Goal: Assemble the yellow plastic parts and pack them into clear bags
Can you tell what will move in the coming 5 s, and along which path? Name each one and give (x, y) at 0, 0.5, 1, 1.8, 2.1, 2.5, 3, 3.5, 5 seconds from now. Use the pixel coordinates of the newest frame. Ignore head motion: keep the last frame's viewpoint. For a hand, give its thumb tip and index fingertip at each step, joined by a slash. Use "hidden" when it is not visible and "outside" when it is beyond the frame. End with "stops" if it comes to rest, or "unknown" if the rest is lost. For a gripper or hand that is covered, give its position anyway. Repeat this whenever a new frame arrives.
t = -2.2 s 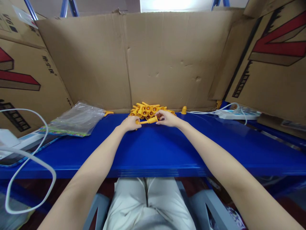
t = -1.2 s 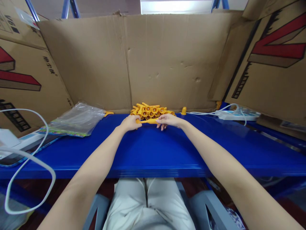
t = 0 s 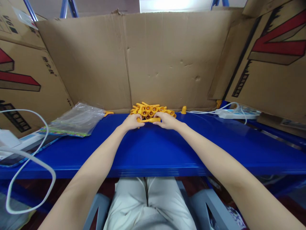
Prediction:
yellow corkscrew with sleeve: (150, 120) (151, 120) (152, 120) (152, 119) (154, 120) (160, 111) (158, 98) (155, 105) (155, 105)
left hand: (144, 124)/(142, 122) (147, 124)/(142, 122) (148, 123)/(142, 121) (148, 122)/(143, 117) (149, 122)/(144, 116) (150, 124)/(148, 107) (148, 125)/(147, 124) (148, 125)/(147, 125) (111, 123)/(105, 119)
right hand: (154, 123)/(154, 120) (154, 123)/(155, 121) (155, 123)/(157, 121) (155, 122)/(157, 121) (157, 122)/(159, 123) (157, 112)/(160, 112) (162, 98)/(162, 95) (155, 99)/(154, 101) (179, 117)/(179, 116)

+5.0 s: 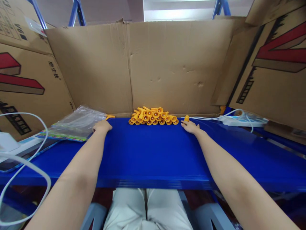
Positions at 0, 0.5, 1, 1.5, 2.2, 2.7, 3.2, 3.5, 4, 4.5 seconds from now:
yellow T-handle with metal screw: (110, 117) (110, 117) (115, 119) (120, 121) (119, 121) (119, 121) (119, 126) (128, 117) (138, 127) (138, 126)
yellow plastic sleeve: (186, 118) (186, 118) (186, 118) (186, 118) (186, 118) (186, 118) (186, 118) (188, 107) (156, 128) (157, 126)
left hand: (112, 127)/(106, 123) (109, 126)/(108, 123) (118, 122)/(121, 121) (117, 127)/(116, 128) (104, 125)/(106, 125) (112, 125)/(117, 119) (116, 128)/(119, 126) (128, 122)/(130, 119) (135, 130)/(135, 127) (134, 129)/(135, 126)
right hand: (182, 123)/(181, 121) (181, 123)/(181, 121) (181, 123)/(181, 121) (181, 123)/(181, 121) (182, 123)/(181, 121) (181, 123)/(181, 121) (182, 123)/(181, 121) (183, 111)/(181, 111) (160, 131)/(155, 127) (162, 128)/(156, 127)

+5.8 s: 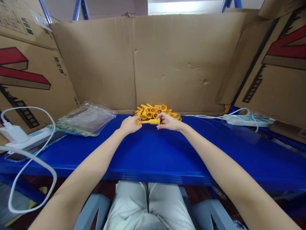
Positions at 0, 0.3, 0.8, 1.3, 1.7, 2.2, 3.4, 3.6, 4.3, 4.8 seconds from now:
right hand: (155, 127)/(155, 119) (155, 118)/(158, 127) (155, 123)/(156, 123) (156, 120)/(158, 127) (156, 120)/(158, 126) (155, 123)/(158, 127) (155, 123)/(155, 124) (156, 118)/(157, 128) (156, 118)/(154, 123) (155, 120)/(155, 122)

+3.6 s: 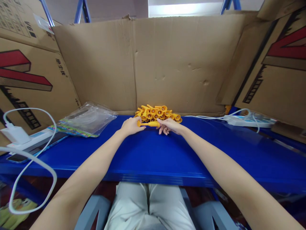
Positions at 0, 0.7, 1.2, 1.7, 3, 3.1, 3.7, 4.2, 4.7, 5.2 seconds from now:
yellow T-handle with metal screw: (142, 124) (142, 124) (142, 124) (149, 101) hidden hidden hidden hidden hidden hidden
yellow plastic sleeve: (153, 124) (153, 124) (153, 124) (159, 103) hidden hidden hidden hidden hidden hidden
pile of yellow corkscrews: (157, 114) (157, 114) (157, 114) (157, 114) (159, 114) (159, 115) (162, 115) (172, 115) (176, 115) (177, 115)
left hand: (145, 127)/(140, 123) (145, 127)/(141, 123) (146, 127)/(141, 123) (143, 121)/(142, 120) (128, 126)/(125, 124) (128, 126)/(125, 124) (129, 126)/(126, 124) (129, 126)/(126, 125) (118, 125)/(114, 123) (113, 121)/(113, 118)
right hand: (156, 119)/(158, 129) (156, 118)/(154, 124) (156, 121)/(155, 123) (160, 102)/(162, 100) (130, 117)/(130, 114) (131, 119)/(131, 116) (138, 120)/(137, 120) (147, 121)/(146, 121) (152, 121)/(151, 121) (152, 121)/(151, 120)

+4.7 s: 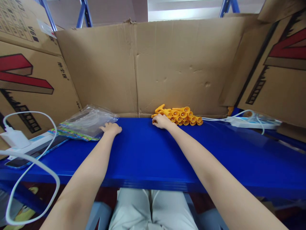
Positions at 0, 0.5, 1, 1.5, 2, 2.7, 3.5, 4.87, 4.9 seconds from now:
clear bag with colorful header: hidden (98, 121) (123, 110) (132, 125) (129, 126) (125, 125) (122, 126) (137, 125) (137, 125)
yellow corkscrew with sleeve: hidden hidden hidden hidden hidden (157, 118) (151, 125) (146, 131) (146, 131)
left hand: (119, 128)/(115, 126) (114, 124)/(114, 121) (126, 115)/(132, 111) (135, 128)/(139, 131) (134, 128)/(131, 125) (128, 129)/(131, 125) (130, 126)/(132, 124) (125, 124)/(121, 120) (124, 125)/(119, 121)
right hand: (154, 123)/(153, 123) (154, 123)/(152, 123) (154, 123)/(153, 123) (152, 122)/(151, 120) (154, 117)/(154, 112) (160, 115)/(158, 116) (155, 128)/(154, 126) (153, 134)/(151, 131) (153, 134)/(151, 132)

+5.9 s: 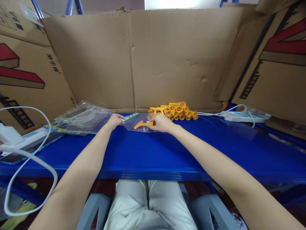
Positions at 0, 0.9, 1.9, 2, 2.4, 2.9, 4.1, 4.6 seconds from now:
clear bag with colorful header: (141, 122) (149, 122) (144, 125) (144, 125) (132, 122) (130, 122) (133, 123) (133, 125)
yellow corkscrew with sleeve: (142, 123) (143, 121) (136, 128) (136, 128) (123, 126) (122, 125) (126, 126) (126, 127)
left hand: (125, 123)/(126, 118) (131, 122)/(131, 117) (134, 122)/(134, 114) (134, 122)/(134, 115) (119, 122)/(118, 114) (115, 123)/(112, 114) (125, 121)/(126, 117) (124, 124)/(128, 118)

